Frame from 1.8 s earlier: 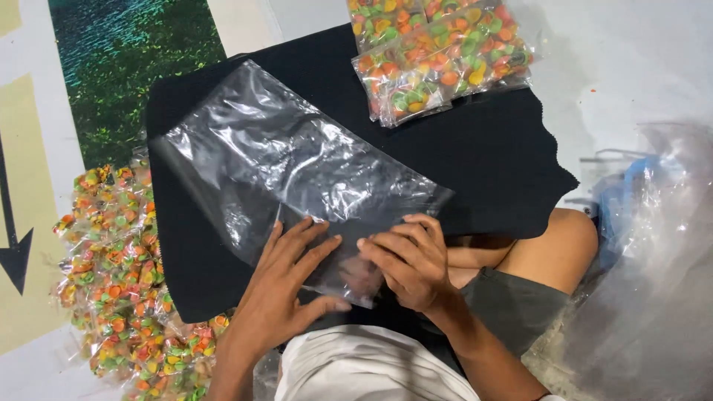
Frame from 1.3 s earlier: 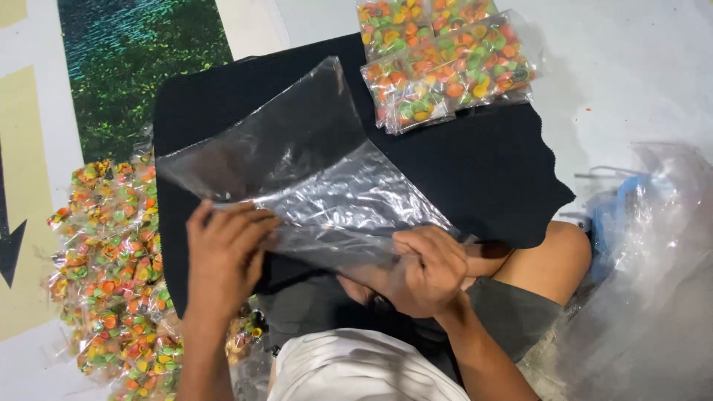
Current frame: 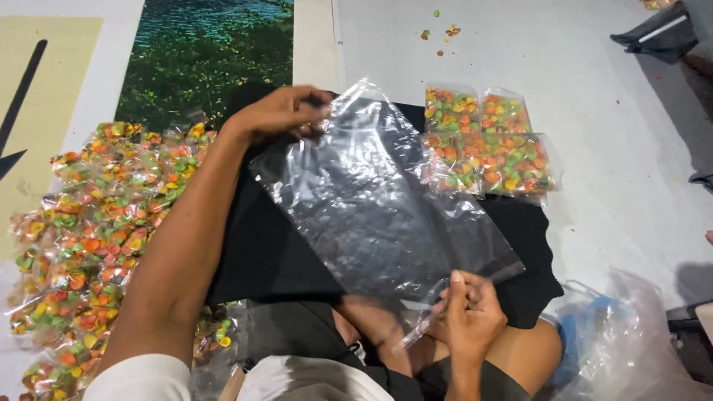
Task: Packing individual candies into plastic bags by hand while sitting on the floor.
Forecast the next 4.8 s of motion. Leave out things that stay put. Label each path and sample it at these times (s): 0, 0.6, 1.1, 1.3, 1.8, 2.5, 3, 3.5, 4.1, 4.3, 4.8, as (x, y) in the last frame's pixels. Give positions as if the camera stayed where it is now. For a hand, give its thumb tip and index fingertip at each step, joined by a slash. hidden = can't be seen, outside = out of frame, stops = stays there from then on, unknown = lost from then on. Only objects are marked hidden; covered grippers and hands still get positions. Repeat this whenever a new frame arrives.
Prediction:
large clear plastic bag: (379, 212) (349, 210) (348, 204) (356, 203) (347, 200) (350, 195) (350, 195) (350, 195) (339, 207) (333, 217) (333, 217)
small packet of colorful candies: hidden hidden hidden hidden hidden hidden hidden (133, 168) (258, 155) (329, 182) (363, 172)
left hand: (327, 115)/(332, 103) (335, 183)/(321, 138) (336, 190)/(313, 146) (307, 159)/(280, 121) (265, 130)/(257, 114) (165, 117)/(164, 130) (152, 185)/(139, 165) (140, 168)/(136, 169) (242, 111)/(242, 111) (335, 146)/(338, 142) (357, 164)/(357, 149)
right hand: (455, 278)/(455, 280) (399, 288)/(427, 264) (347, 263)/(362, 227) (350, 265)/(364, 230) (350, 263)/(364, 227) (360, 261)/(373, 225) (359, 261)/(373, 227) (357, 261)/(371, 225) (350, 270)/(356, 231) (381, 199)/(384, 159) (373, 160)/(371, 153)

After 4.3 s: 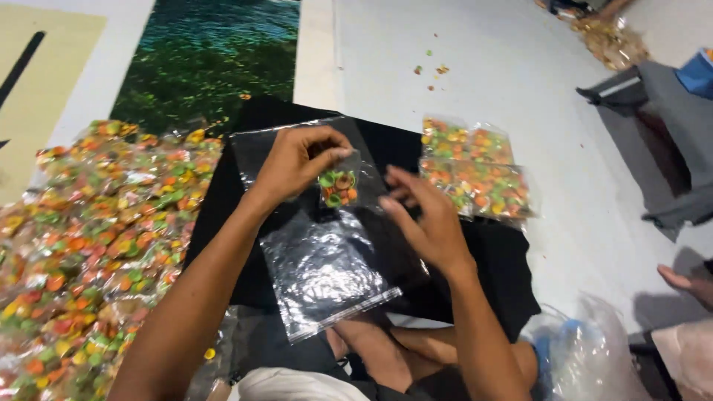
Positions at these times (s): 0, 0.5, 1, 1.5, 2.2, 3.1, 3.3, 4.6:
large clear plastic bag: (323, 223) (323, 223) (323, 223) (323, 223) (323, 223) (327, 210) (332, 209) (322, 210)
small packet of colorful candies: (336, 187) (360, 182) (361, 185) (360, 185) (363, 178) hidden hidden (441, 277)
left hand: (346, 155)/(349, 151) (356, 174)/(356, 161) (358, 167)/(362, 163) (361, 173)/(364, 162) (361, 175)/(358, 163) (363, 204)/(368, 173) (389, 221)/(384, 205) (399, 252)/(390, 248)
right hand: (383, 206)/(388, 170) (371, 172)/(369, 166) (377, 170)/(371, 165) (377, 170)/(372, 160) (376, 174)/(373, 157) outside unknown

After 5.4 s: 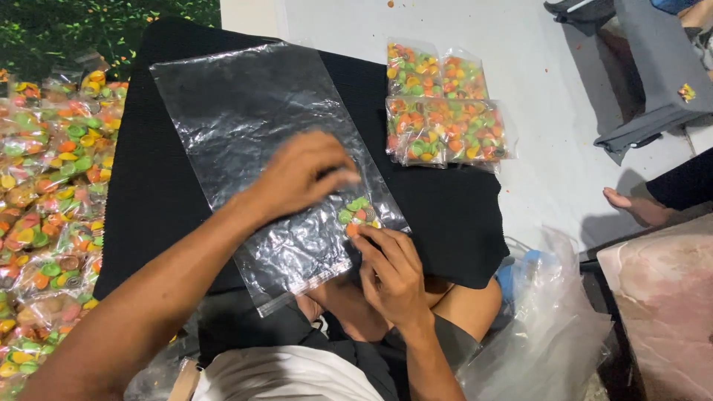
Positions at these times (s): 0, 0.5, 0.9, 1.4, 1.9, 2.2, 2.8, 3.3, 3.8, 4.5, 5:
large clear plastic bag: (275, 173) (278, 166) (302, 192) (318, 198) (320, 197) (319, 194) (312, 190) (313, 188) (313, 184) (310, 166) (316, 192)
small packet of colorful candies: (359, 216) (339, 184) (355, 200) (354, 183) (345, 135) (344, 110) (333, 97) (326, 80) (321, 66) (304, 59) (304, 59)
left hand: (353, 179)/(350, 173) (324, 148)/(304, 106) (322, 141)/(302, 96) (327, 149)/(308, 104) (331, 150)/(312, 104) (329, 144)/(313, 102) (317, 128)/(305, 95) (314, 124)/(304, 90) (312, 117)/(298, 85) (289, 90)/(268, 55) (85, 66)/(76, 34)
right hand: (365, 249)/(350, 236) (338, 241)/(331, 201) (349, 266)/(350, 220) (341, 253)/(348, 206) (321, 196)/(339, 153) (318, 166)/(340, 126) (310, 156)/(325, 119) (312, 142)/(316, 106) (315, 131)/(313, 95) (427, 233)/(439, 211) (419, 230)/(433, 206)

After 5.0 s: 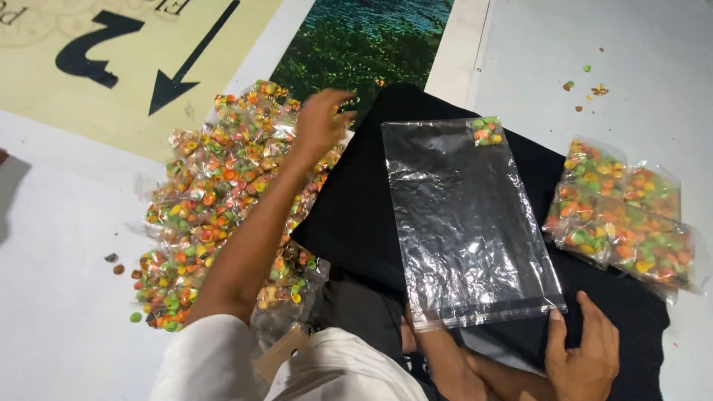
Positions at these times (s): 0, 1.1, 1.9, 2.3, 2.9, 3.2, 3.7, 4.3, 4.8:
small packet of colorful candies: hidden (294, 109) (483, 207) (487, 200) (490, 210) (492, 202) (495, 204) (499, 189) (501, 182)
left hand: (351, 115)/(354, 98) (292, 105)/(286, 104) (489, 194)/(504, 164) (488, 185)/(493, 177) (498, 197)/(502, 191) (501, 190)/(503, 186) (490, 185)/(502, 185) (498, 192)/(504, 161) (494, 190)/(497, 174)
right hand: (556, 318)/(581, 299) (558, 316)/(574, 302) (496, 201)/(495, 195) (504, 195)/(499, 192) (521, 188)/(514, 186) (503, 195)/(510, 178) (513, 198)/(510, 187) (502, 199)/(513, 173) (501, 198)/(503, 186)

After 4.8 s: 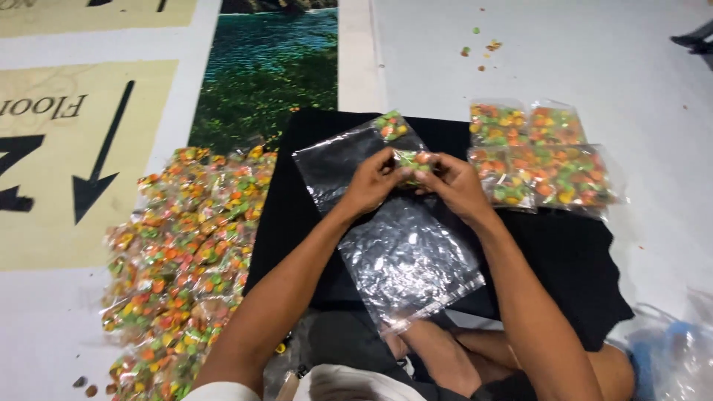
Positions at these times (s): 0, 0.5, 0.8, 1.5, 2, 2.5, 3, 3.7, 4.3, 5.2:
small packet of colorful candies: (412, 163) (414, 163) (416, 162) (425, 159) (407, 161) (409, 167) (465, 158) (521, 271) (483, 275) (421, 226)
left hand: (410, 171)/(407, 157) (411, 173)/(406, 161) (416, 174)/(413, 166) (419, 174)/(401, 155) (413, 164)/(411, 152) (417, 170)/(418, 156) (451, 245)/(431, 228) (456, 272)/(447, 259) (458, 257)/(448, 255) (458, 247)/(448, 251)
right hand: (415, 177)/(415, 165) (417, 176)/(422, 172) (421, 176)/(424, 170) (424, 165)/(431, 158) (421, 172)/(428, 153) (422, 169)/(424, 152) (486, 164)/(492, 152) (553, 289)/(556, 279) (507, 288)/(508, 281) (439, 266)/(441, 237)

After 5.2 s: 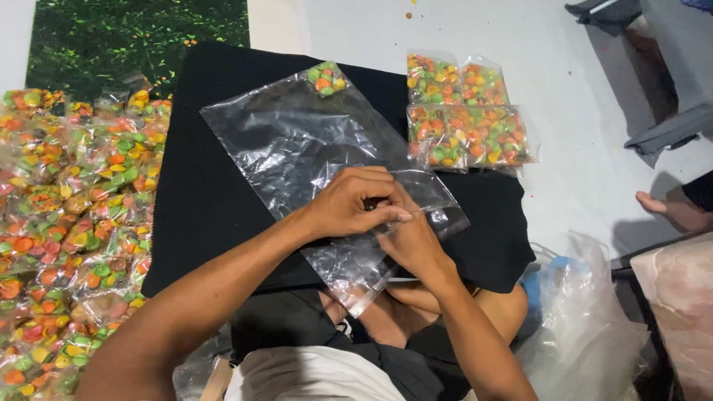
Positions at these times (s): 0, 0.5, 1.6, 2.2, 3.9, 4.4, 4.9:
large clear plastic bag: (332, 184) (326, 184) (358, 195) (362, 189) (363, 176) stops
small packet of colorful candies: (367, 192) (337, 165) (322, 135) (317, 114) (291, 93) stops
left hand: (406, 214)/(395, 218) (410, 226)/(403, 223) (304, 99)/(289, 72) (305, 97)/(295, 72) (247, 90)/(219, 46) (83, 177)/(34, 156) (12, 142)/outside
right hand: (376, 229)/(378, 199) (375, 215)/(370, 203) (333, 167)/(335, 131) (318, 162)/(318, 126) unknown

